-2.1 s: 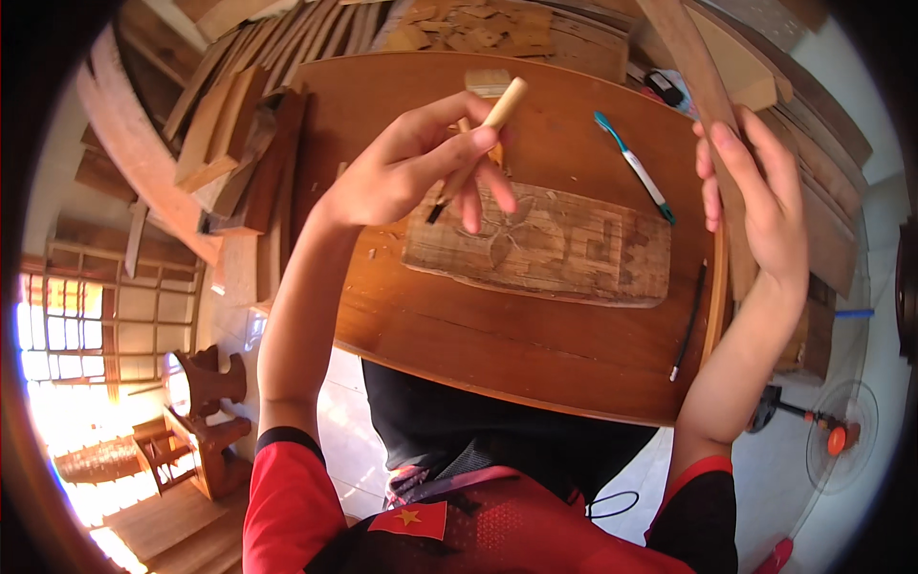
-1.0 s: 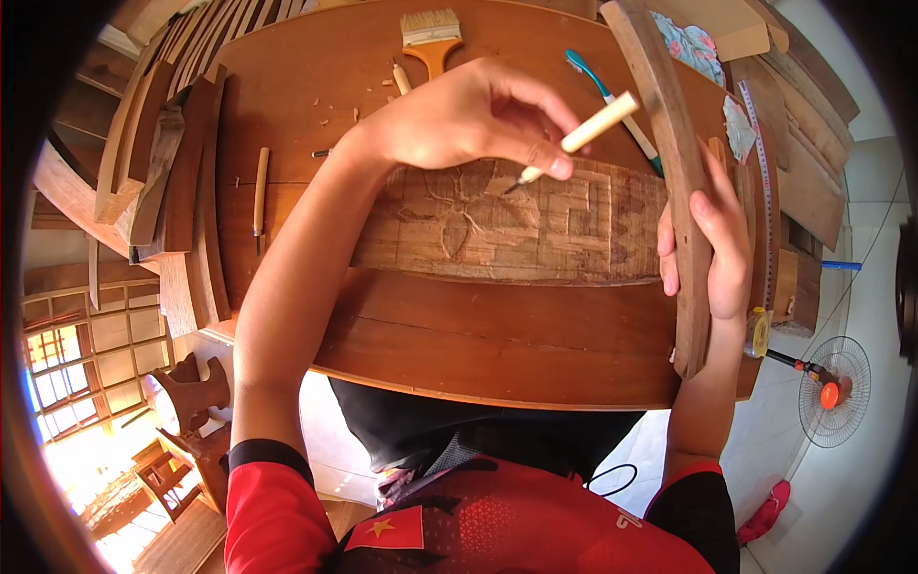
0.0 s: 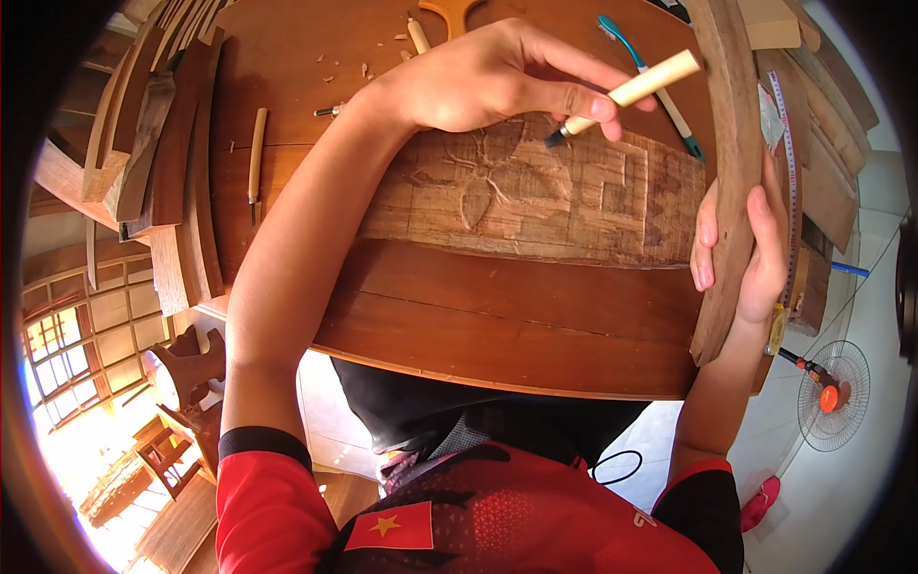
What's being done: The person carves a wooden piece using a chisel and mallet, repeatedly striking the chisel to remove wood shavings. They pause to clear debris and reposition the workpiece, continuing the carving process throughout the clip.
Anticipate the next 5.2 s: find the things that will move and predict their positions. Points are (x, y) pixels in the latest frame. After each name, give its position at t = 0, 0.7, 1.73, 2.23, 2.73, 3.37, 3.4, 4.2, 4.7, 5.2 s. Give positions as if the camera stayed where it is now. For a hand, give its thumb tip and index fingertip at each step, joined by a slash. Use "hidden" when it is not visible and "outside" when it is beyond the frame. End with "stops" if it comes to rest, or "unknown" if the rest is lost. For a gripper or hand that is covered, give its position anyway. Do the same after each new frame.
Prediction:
chisel with pale wooden handle: (622, 96) (624, 103) (626, 116) (624, 123) (614, 134) (627, 107) (627, 109) (627, 128) (627, 134) (622, 136)
long wooden stick mallet: (737, 165) (741, 164) (746, 201) (728, 209) (716, 210) (743, 207) (744, 208) (752, 220) (726, 212) (722, 217)
left hand: (608, 110)/(638, 105) (609, 113)/(636, 110) (622, 125)/(638, 120) (616, 129)/(635, 124) (613, 143)/(622, 132) (617, 110)/(634, 108) (617, 112)/(634, 110) (617, 136)/(653, 126) (617, 140)/(632, 133) (614, 143)/(624, 134)
right hand: (766, 182)/(726, 118) (765, 190)/(730, 127) (762, 218)/(741, 167) (764, 220)/(742, 174) (750, 222)/(728, 177) (765, 220)/(745, 171) (765, 220)/(744, 171) (764, 241)/(754, 184) (758, 236)/(748, 182) (746, 234)/(737, 179)

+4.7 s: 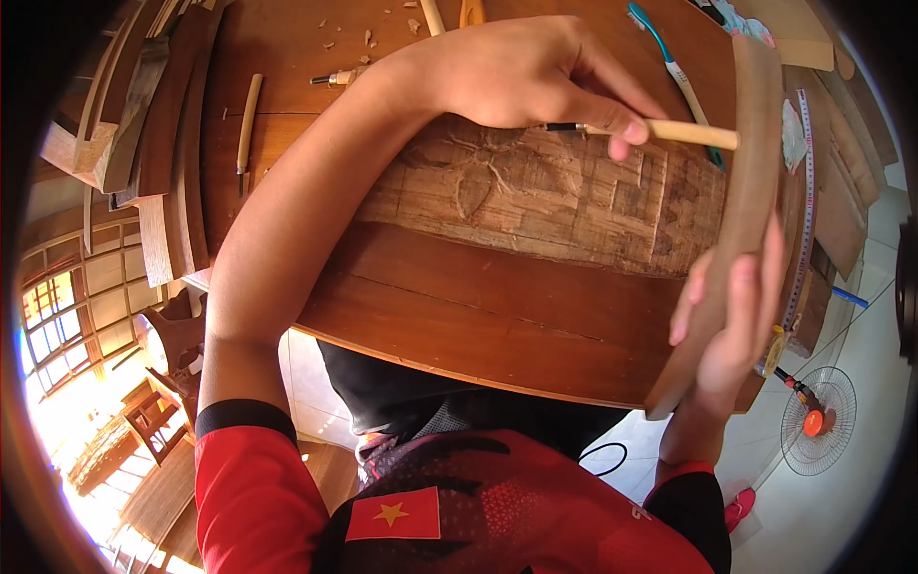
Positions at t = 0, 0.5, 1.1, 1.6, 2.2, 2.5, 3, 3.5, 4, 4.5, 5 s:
chisel with pale wooden handle: (647, 129) (641, 130) (632, 134) (626, 134) (614, 57) (614, 56) (631, 108) (615, 101) (665, 139) (661, 124) (656, 135)
long wooden stick mallet: (743, 227) (738, 231) (739, 233) (739, 236) (755, 235) (753, 236) (752, 235) (742, 234) (753, 235) (759, 235) (721, 297)
left hand: (636, 135)/(652, 128) (633, 137)/(644, 128) (634, 142)/(656, 138) (627, 139)/(646, 142) (597, 66)/(605, 95) (604, 61)/(606, 93) (619, 117)/(622, 127) (596, 109)/(582, 101) (657, 148)/(684, 137) (642, 131)/(663, 132) (633, 141)/(642, 130)
right hand: (775, 259)/(769, 198) (762, 255)/(758, 193) (754, 246)/(747, 191) (762, 247)/(749, 191) (779, 243)/(762, 189) (777, 243)/(759, 189) (775, 248)/(755, 190) (768, 246)/(751, 188) (775, 247)/(755, 186) (782, 258)/(765, 196) (730, 341)/(737, 275)

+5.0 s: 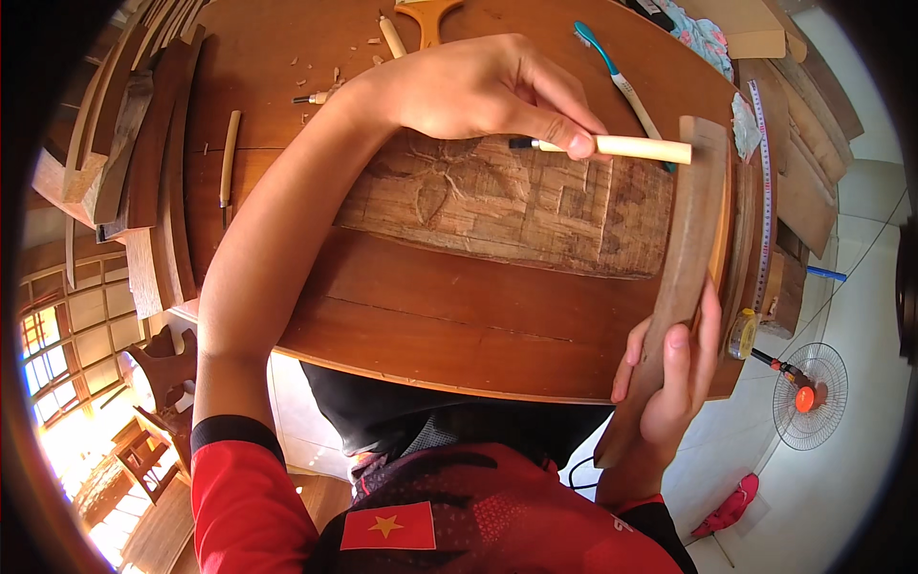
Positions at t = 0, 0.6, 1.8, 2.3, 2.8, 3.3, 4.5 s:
chisel with pale wooden handle: (601, 145) (603, 151) (579, 144) (608, 141) (607, 134) (608, 152) (587, 162)
long wooden stick mallet: (680, 287) (664, 302) (681, 312) (679, 308) (671, 308) (677, 307) (680, 318)
left hand: (579, 153)/(589, 142) (593, 161)/(589, 148) (580, 149)/(579, 140) (596, 150)/(620, 145) (598, 143)/(612, 143) (605, 158)/(609, 152) (591, 160)/(603, 152)
right hand: (691, 325)/(695, 265) (684, 331)/(689, 274) (688, 325)/(692, 270) (686, 326)/(697, 268) (672, 335)/(685, 274) (696, 335)/(712, 281) (674, 335)/(686, 278)

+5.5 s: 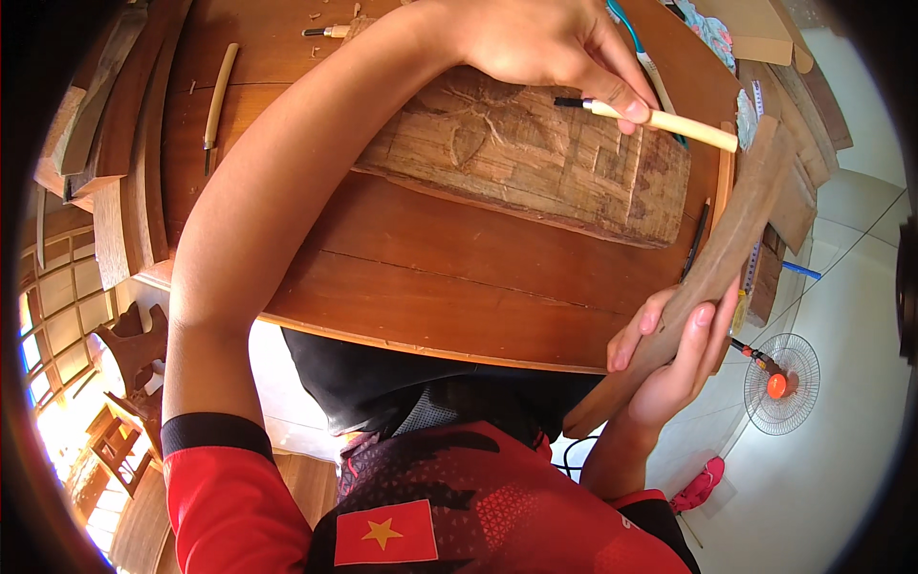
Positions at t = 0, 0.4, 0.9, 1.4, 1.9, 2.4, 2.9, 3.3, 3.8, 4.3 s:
chisel with pale wooden handle: (648, 116) (645, 117) (645, 121) (639, 122) (631, 125) (626, 123) (620, 122) (618, 124) (615, 124) (608, 117)
long wooden stick mallet: (709, 281) (712, 283) (726, 288) (704, 277) (686, 270) (681, 275) (679, 282) (662, 287) (655, 293) (646, 299)
left hand: (649, 121)/(654, 124) (650, 120)/(651, 124) (652, 126)/(642, 122) (643, 123)/(634, 119) (638, 123)/(625, 122) (629, 125)/(619, 119) (622, 123)/(615, 113) (623, 125)/(621, 114) (616, 124)/(614, 110) (611, 120)/(608, 107)
right hand: (714, 298)/(720, 245) (719, 300)/(726, 250) (726, 301)/(731, 254) (722, 294)/(724, 249) (705, 283)/(711, 235) (699, 290)/(706, 247) (695, 298)/(700, 249) (690, 305)/(690, 258) (684, 308)/(686, 263) (662, 310)/(667, 262)

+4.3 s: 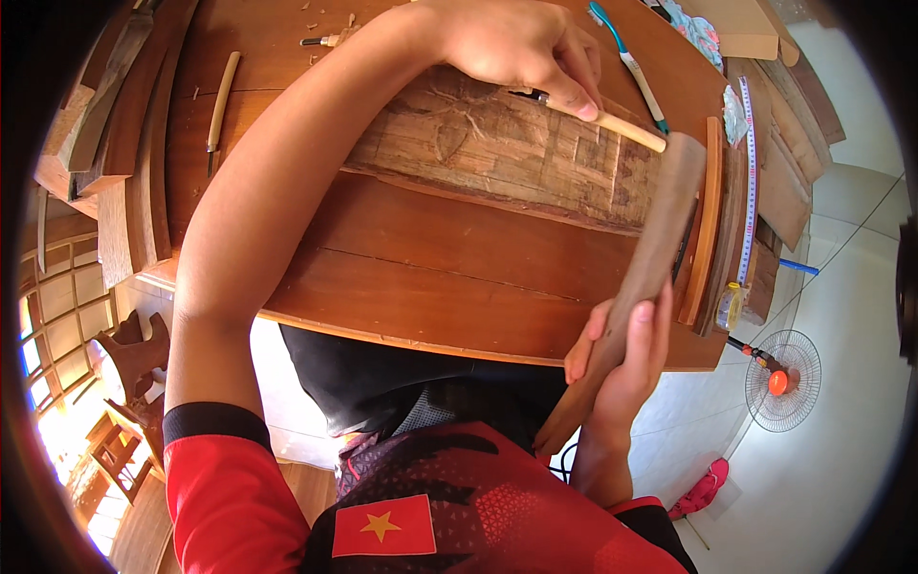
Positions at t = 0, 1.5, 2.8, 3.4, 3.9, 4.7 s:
chisel with pale wooden handle: (594, 116) (593, 110) (539, 1) (563, 10) stops
long wooden stick mallet: (638, 293) (665, 290) (675, 244) (571, 123) (592, 102) (586, 118)
left hand: (596, 118)/(594, 107) (592, 111)/(588, 102) (542, 6)/(532, 23) (560, 13)/(555, 22) (557, 25)/(552, 30) (551, 28)/(543, 36)
right hand: (654, 301)/(658, 257) (676, 295)/(676, 249) (662, 261)/(653, 218) (558, 103)/(558, 92) (569, 84)/(573, 87) (543, 113)/(568, 98)

